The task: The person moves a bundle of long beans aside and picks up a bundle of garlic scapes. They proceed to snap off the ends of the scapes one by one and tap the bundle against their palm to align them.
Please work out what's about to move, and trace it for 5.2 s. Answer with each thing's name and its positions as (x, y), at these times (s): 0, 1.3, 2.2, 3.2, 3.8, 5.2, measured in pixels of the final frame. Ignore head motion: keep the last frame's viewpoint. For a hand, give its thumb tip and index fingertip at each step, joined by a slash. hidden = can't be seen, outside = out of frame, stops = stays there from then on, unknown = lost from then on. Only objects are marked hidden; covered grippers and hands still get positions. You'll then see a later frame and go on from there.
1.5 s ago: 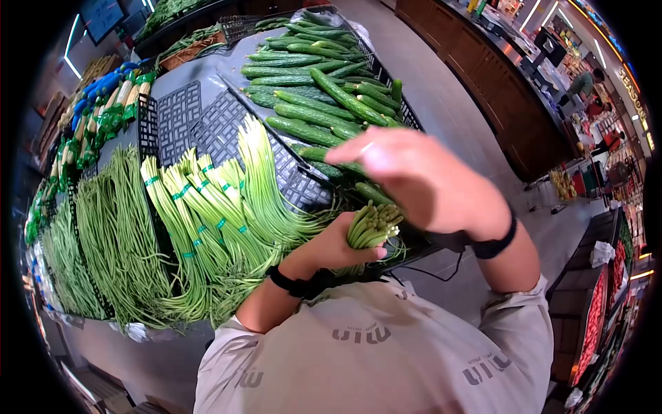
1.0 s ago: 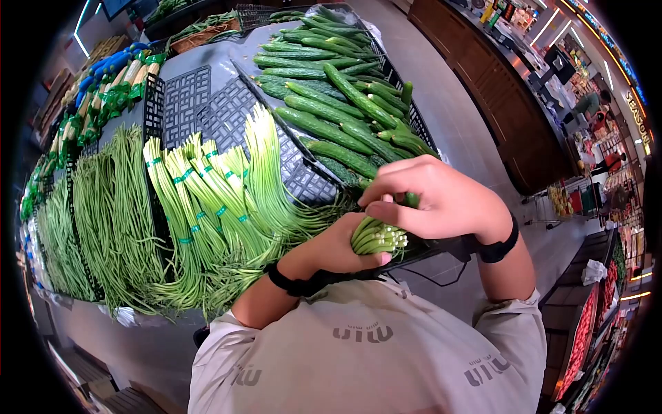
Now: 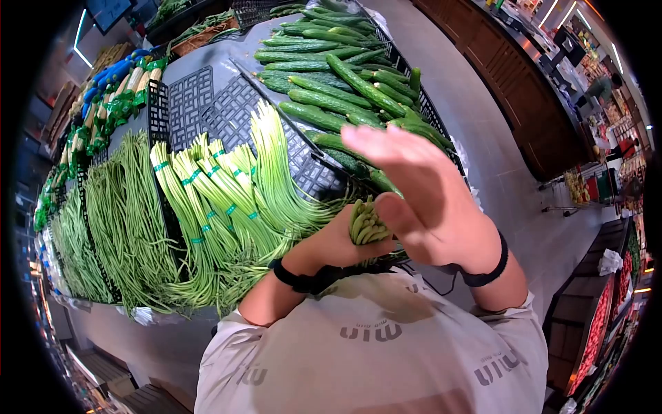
bunch of green garlic scapes: (366, 225) hidden (383, 220) (383, 183) (388, 191) (420, 214)
left hand: (392, 248)/(404, 209) (412, 220)/(415, 192) (412, 221)/(407, 205) (399, 191)/(387, 161) (410, 193)/(405, 176) (431, 221)/(432, 192)
right hand: (366, 209)/(349, 152) (378, 248)/(371, 218) (375, 186)/(352, 132) (389, 173)/(391, 155) (401, 177)/(399, 163) (422, 215)/(423, 199)

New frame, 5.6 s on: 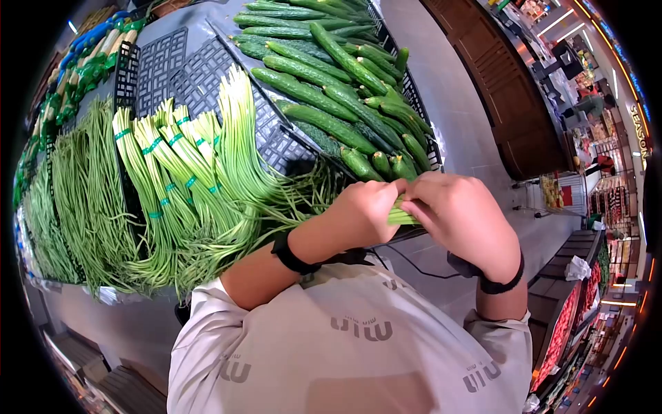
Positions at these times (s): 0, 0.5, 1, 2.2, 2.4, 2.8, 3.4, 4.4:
bunch of green garlic scapes: (398, 214) (378, 193) (343, 174) (371, 200) (377, 219) (387, 226) (314, 180) (283, 174)
left hand: (395, 212)/(406, 188) (388, 216)/(399, 187) (360, 220)/(376, 187) (383, 226)/(393, 175) (386, 231)/(397, 190) (396, 225)/(401, 194) (320, 129)/(302, 118) (339, 201)/(332, 201)
right hand: (416, 205)/(420, 198) (459, 194)/(459, 127) (358, 180)/(360, 129) (344, 230)/(372, 114) (351, 239)/(395, 153) (365, 234)/(406, 170) (334, 227)/(328, 195) (297, 223)/(300, 179)

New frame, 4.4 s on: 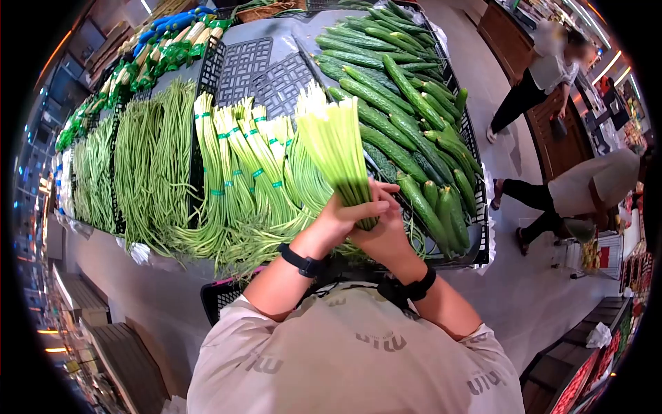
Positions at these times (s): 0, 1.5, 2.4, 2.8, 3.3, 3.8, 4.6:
bunch of green garlic scapes: (346, 176) (410, 150) (426, 208) (425, 236) (460, 231) (510, 227) (520, 205)
left hand: (388, 205)/(383, 205) (414, 175)/(425, 167) (425, 246)/(428, 234) (414, 280)/(421, 265) (455, 265)/(462, 251) (500, 257)/(501, 249) (514, 235)/(512, 224)
right hand: (349, 221)/(360, 183) (427, 149)/(446, 131) (444, 202)/(458, 171) (458, 229)/(478, 190) (497, 226)/(514, 215) (525, 220)/(529, 208) (541, 198)/(545, 184)

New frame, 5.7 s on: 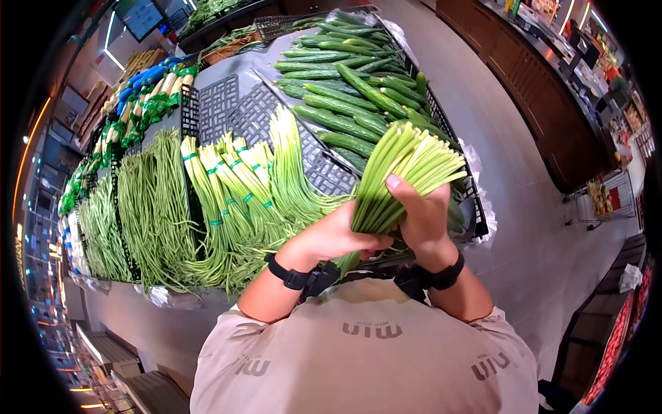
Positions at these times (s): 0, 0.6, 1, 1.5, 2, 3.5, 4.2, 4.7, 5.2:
bunch of green garlic scapes: (383, 197) (304, 202) (327, 192) (364, 190) (382, 224) (455, 203) (412, 201) (391, 200) (401, 193)
left hand: (389, 237)/(395, 221) (311, 256)/(322, 239) (340, 240)/(348, 225) (381, 228)/(381, 209) (379, 265)/(387, 247) (444, 244)/(450, 232) (419, 237)/(421, 220) (390, 240)/(397, 224) (405, 237)/(405, 226)
right hand: (390, 176)/(393, 156) (287, 198)/(291, 172) (318, 175)/(321, 157) (362, 159)/(363, 149) (409, 197)/(407, 151) (482, 188)/(473, 177) (433, 181)/(424, 171) (485, 127)/(485, 123) (422, 241)/(427, 182)

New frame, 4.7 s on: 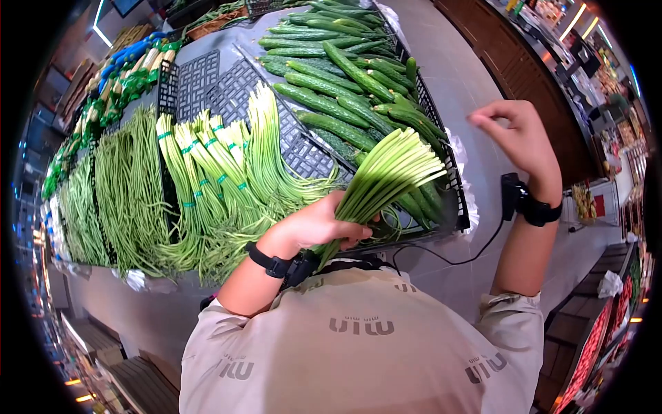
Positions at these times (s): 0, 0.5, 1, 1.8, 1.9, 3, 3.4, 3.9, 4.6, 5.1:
bunch of green garlic scapes: (370, 189) (381, 183) (415, 204) (354, 211) (341, 206) (343, 173) (324, 170) (288, 141) (310, 163) (332, 167)
left hand: (367, 233)/(375, 215) (383, 231)/(384, 219) (404, 258)/(412, 237) (374, 259)/(375, 245) (364, 257)/(365, 239) (363, 198)/(365, 171) (355, 174)/(352, 159) (299, 119)/(296, 116) (348, 200)/(336, 187) (357, 210)/(353, 188)
right hand: (479, 120)/(478, 116) (401, 238)/(411, 174) (412, 215)/(392, 164) (332, 220)/(323, 196) (314, 216)/(309, 190) (323, 136)/(300, 120) (294, 109)/(283, 91) (313, 206)/(309, 187) (339, 238)/(334, 200) (351, 160)/(354, 125)

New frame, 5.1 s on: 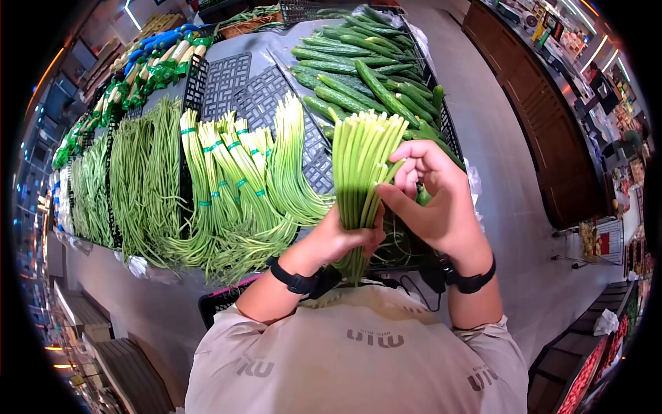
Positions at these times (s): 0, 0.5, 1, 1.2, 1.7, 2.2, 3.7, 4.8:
bunch of green garlic scapes: (359, 191) (356, 168) (349, 159) (346, 154) (351, 155) (352, 154) (351, 156) (355, 160)
left hand: (378, 236)/(377, 215) (373, 220)/(368, 201) (369, 203)/(365, 182) (367, 196)/(363, 177) (371, 195)/(364, 186) (373, 192)/(366, 184) (375, 191)/(367, 187) (376, 212)/(371, 202)
right hand: (381, 190)/(388, 157) (400, 108)/(393, 98) (381, 107)/(373, 79) (376, 115)/(364, 76) (365, 138)/(366, 119) (389, 119)/(390, 106) (364, 153)/(368, 133) (366, 134)/(372, 87)

